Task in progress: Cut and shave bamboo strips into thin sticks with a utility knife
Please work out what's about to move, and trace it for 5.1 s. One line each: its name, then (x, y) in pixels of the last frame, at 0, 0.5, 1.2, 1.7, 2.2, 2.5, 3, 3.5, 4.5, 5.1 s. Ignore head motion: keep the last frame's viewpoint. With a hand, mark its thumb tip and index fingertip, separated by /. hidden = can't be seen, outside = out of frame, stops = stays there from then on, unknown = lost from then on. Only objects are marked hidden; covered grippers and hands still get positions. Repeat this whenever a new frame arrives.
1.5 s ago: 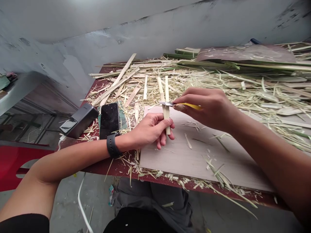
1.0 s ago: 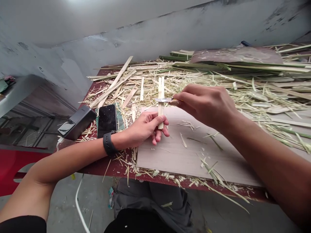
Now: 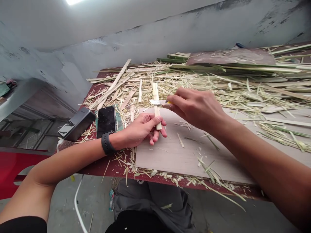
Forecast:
yellow utility knife: (170, 102) (175, 101) (188, 93) (185, 96) (186, 96) (178, 102) (185, 96) (194, 91) (183, 101) (179, 105)
thin pale bamboo strip: (157, 106) (163, 108) (166, 108) (167, 108) (167, 109) (165, 110) (170, 111) (175, 109) (171, 114) (166, 109)
thin pale bamboo strip: (156, 106) (161, 108) (163, 108) (164, 108) (164, 109) (162, 110) (168, 110) (167, 104) (165, 108) (160, 107)
left hand: (163, 117)/(165, 125) (168, 122)/(168, 130) (169, 125)/(169, 133) (169, 126)/(169, 134) (170, 126)/(169, 134) (169, 125)/(168, 134) (170, 130)/(171, 137) (168, 122)/(173, 130) (174, 128)/(171, 134) (170, 124)/(168, 131)
right hand: (167, 103)/(170, 105) (167, 104)/(173, 104) (177, 93)/(180, 97) (175, 97)/(177, 100) (175, 98)/(177, 102) (168, 104)/(172, 106) (167, 98)/(175, 102) (177, 85)/(191, 97) (166, 99)/(173, 112) (164, 106)/(179, 112)

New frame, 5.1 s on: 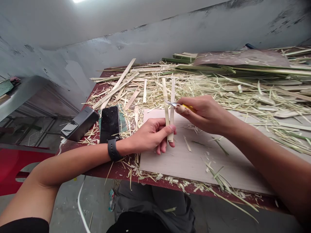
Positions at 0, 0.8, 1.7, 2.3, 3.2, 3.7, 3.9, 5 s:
yellow utility knife: (187, 107) (187, 107) (189, 109) (191, 105) (194, 99) (194, 95) (189, 101) (205, 93)
thin pale bamboo strip: (173, 111) (173, 112) (172, 113) (173, 110) (176, 102) (174, 101) (171, 105) (179, 109)
thin pale bamboo strip: (166, 109) (168, 110) (167, 109) (168, 107) (171, 98) (172, 97) (169, 101) (177, 105)
left hand: (177, 126)/(175, 133) (187, 131)/(174, 137) (180, 128)/(172, 135) (176, 125)/(172, 133) (174, 118)/(171, 127) (171, 114)/(169, 124) (172, 119)/(172, 128) (177, 126)/(172, 135)
right hand: (172, 108)/(186, 114) (173, 108)/(189, 112) (174, 109)/(189, 114) (174, 107)/(183, 110) (175, 101)/(194, 101) (177, 100)/(192, 97) (176, 103)/(183, 104) (185, 91)/(193, 98)

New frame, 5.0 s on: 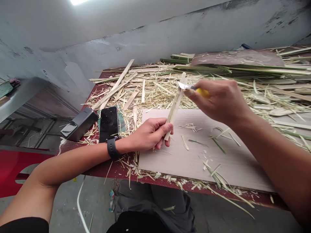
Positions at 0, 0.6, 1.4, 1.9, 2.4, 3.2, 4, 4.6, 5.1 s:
yellow utility knife: (201, 93) (198, 94) (195, 94) (197, 97) (198, 100) (201, 94) (202, 92) (195, 99) (189, 106)
thin pale bamboo strip: (176, 109) (176, 110) (174, 109) (184, 105) (195, 99) (186, 98) (183, 102) (168, 109) (170, 111)
thin pale bamboo strip: (174, 105) (174, 106) (172, 104) (184, 99) (184, 97) (174, 95) (160, 107) stops
left hand: (174, 125)/(170, 134) (176, 128)/(169, 136) (175, 126)/(170, 135) (177, 131)/(174, 139) (177, 128)/(173, 136) (175, 122)/(172, 131) (187, 137)/(177, 135) (184, 135)/(170, 131) (183, 141)/(171, 136)
right hand: (182, 91)/(190, 97) (180, 93)/(192, 99) (179, 90)/(191, 98) (178, 99)/(179, 108) (195, 78)/(185, 98) (183, 93)/(187, 101) (176, 94)/(187, 96) (172, 101)/(179, 108) (171, 107)/(183, 115)

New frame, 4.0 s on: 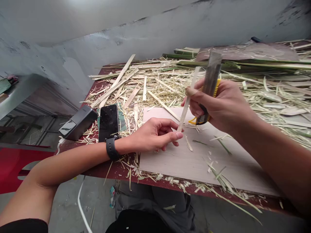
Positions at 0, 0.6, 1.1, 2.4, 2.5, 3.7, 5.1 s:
yellow utility knife: (210, 89) (202, 97) (195, 105) (190, 106) (190, 107) (187, 111) (188, 111)
thin pale bamboo strip: (188, 100) (172, 107) (174, 110) (177, 115) (177, 115) (176, 118) (177, 119)
left hand: (192, 138)/(180, 135) (188, 136)/(173, 131) (188, 142)/(174, 137) (176, 139)/(178, 127) (176, 140)/(177, 129) (174, 140)/(175, 134) (178, 143)/(175, 140)
right hand: (181, 91)/(193, 93) (176, 99)/(183, 106) (175, 105)/(187, 114) (170, 109)/(193, 112) (170, 110)/(193, 112) (168, 114)/(191, 117) (174, 113)/(188, 117)

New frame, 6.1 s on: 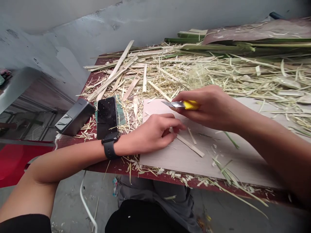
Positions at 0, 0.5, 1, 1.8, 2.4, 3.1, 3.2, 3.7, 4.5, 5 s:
yellow utility knife: (189, 105) (204, 92) (204, 88) (237, 61) (209, 84) (200, 88) (199, 89) (187, 93) (188, 93) (190, 97)
thin pale bamboo strip: (186, 142) (179, 122) (167, 101) (169, 108) (163, 110) (159, 110) (158, 110) (167, 116) (169, 132) (166, 138)
left hand: (175, 132)/(185, 134) (161, 117)/(168, 120) (162, 104)/(166, 99) (168, 110)/(165, 105) (167, 108)/(164, 100) (162, 108)/(163, 99) (160, 108)/(164, 104) (174, 123)/(177, 112) (182, 138)/(170, 124) (183, 144)/(176, 131)
right hand: (175, 108)/(176, 110) (181, 93)/(194, 99) (180, 90)/(192, 95) (206, 59)/(221, 74) (185, 82)/(198, 95) (180, 88)/(190, 94) (179, 88)/(189, 93) (176, 89)/(185, 92) (178, 92)/(182, 96) (178, 98)/(179, 98)

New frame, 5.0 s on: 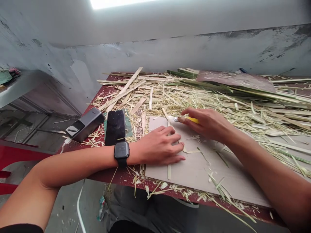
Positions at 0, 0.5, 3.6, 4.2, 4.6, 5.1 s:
yellow utility knife: (191, 120) (190, 123) (187, 116) (190, 115) (193, 114) (202, 109)
thin pale bamboo strip: (169, 152) (168, 153) (169, 162) (168, 155) stops
right hand: (179, 119)/(180, 118) (179, 122)/(188, 130) (136, 111)/(149, 119) (185, 117)/(181, 114) (189, 119)/(184, 117) (188, 122)/(184, 117)

